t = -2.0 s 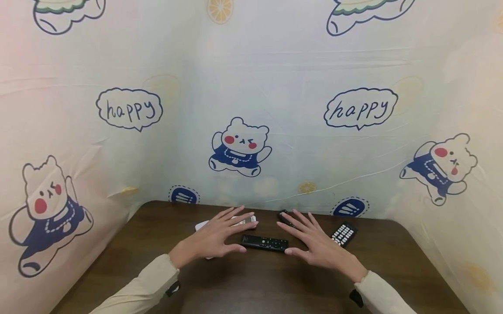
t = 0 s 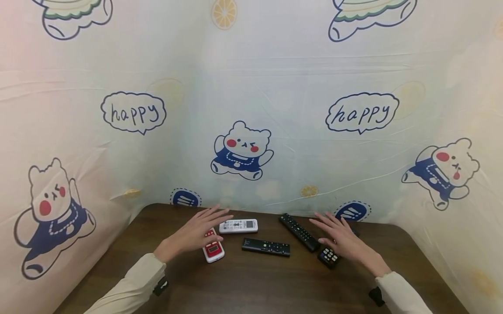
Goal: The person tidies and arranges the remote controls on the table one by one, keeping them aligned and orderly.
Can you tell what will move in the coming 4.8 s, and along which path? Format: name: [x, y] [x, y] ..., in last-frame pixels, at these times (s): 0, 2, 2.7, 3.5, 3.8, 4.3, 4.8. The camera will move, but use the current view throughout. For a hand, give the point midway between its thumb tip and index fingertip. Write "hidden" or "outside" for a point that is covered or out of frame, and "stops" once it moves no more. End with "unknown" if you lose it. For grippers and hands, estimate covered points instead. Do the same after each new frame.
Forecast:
red and white remote: [211, 245] [207, 245] [199, 252] [198, 259] [200, 260] [204, 260] [206, 259]
black remote with white buttons: [338, 246] hidden [343, 261] [329, 271] [323, 273] [311, 274] [308, 279]
left hand: [219, 229] [209, 247] [206, 245] [197, 249] [198, 248] stops

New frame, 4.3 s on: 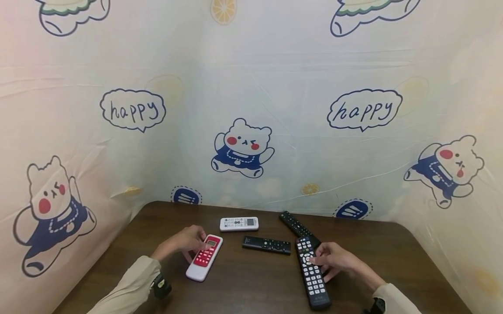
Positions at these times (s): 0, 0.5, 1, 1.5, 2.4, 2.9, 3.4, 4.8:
black remote with white buttons: [312, 272] [308, 277] [307, 282] stops
right hand: [307, 261] [305, 265] [304, 274] [304, 274] [305, 267] [308, 247] [310, 235] [295, 229]

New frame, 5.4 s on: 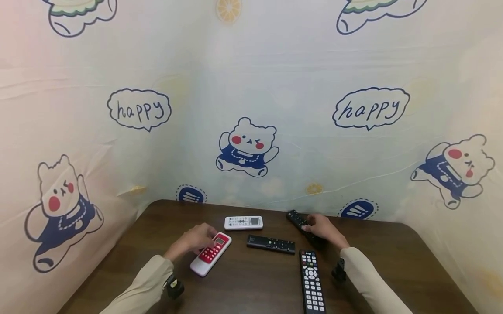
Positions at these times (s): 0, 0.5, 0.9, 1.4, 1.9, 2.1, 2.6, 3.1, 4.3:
long black remote with dark buttons: [307, 229] [311, 234] [312, 234] [323, 244] [326, 264] [326, 275] [328, 281] stops
right hand: [298, 224] [306, 229] [305, 230] [317, 238] [320, 258] [320, 267] [323, 273] [323, 268] [304, 256]

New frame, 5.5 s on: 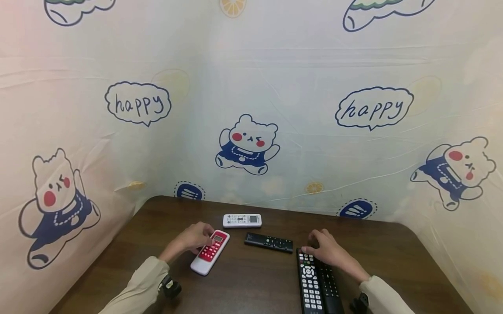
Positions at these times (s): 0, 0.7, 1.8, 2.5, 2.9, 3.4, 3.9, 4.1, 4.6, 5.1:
short slim black remote: [269, 242] [269, 242] [272, 227] [281, 232] [282, 246] [285, 267] [285, 275] [286, 276] stops
right hand: [298, 245] [279, 242] [274, 226] [283, 212] [282, 222] [281, 240] [280, 249] [279, 249] [281, 252] [275, 260]

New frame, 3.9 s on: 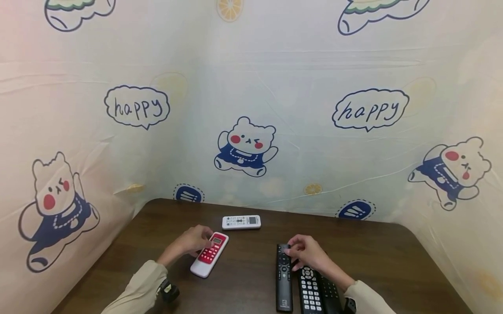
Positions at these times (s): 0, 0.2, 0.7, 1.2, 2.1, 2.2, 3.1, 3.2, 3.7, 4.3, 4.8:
right hand: [279, 250] [278, 250] [280, 253] [274, 261] [276, 262] [276, 261] [297, 253] [297, 254] [298, 255] [300, 254] [311, 251]

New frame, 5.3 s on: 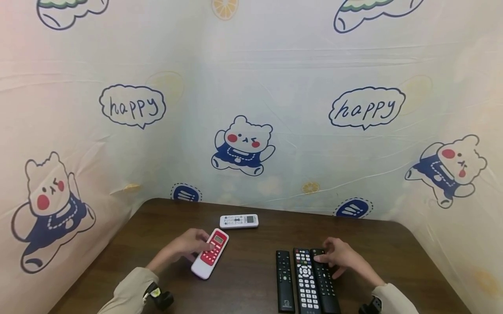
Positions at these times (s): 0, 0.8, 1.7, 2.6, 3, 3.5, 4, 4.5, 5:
red and white remote: [210, 254] [225, 255] [249, 267] [257, 271] [259, 274] stops
left hand: [204, 246] [216, 245] [239, 257] [247, 263] stops

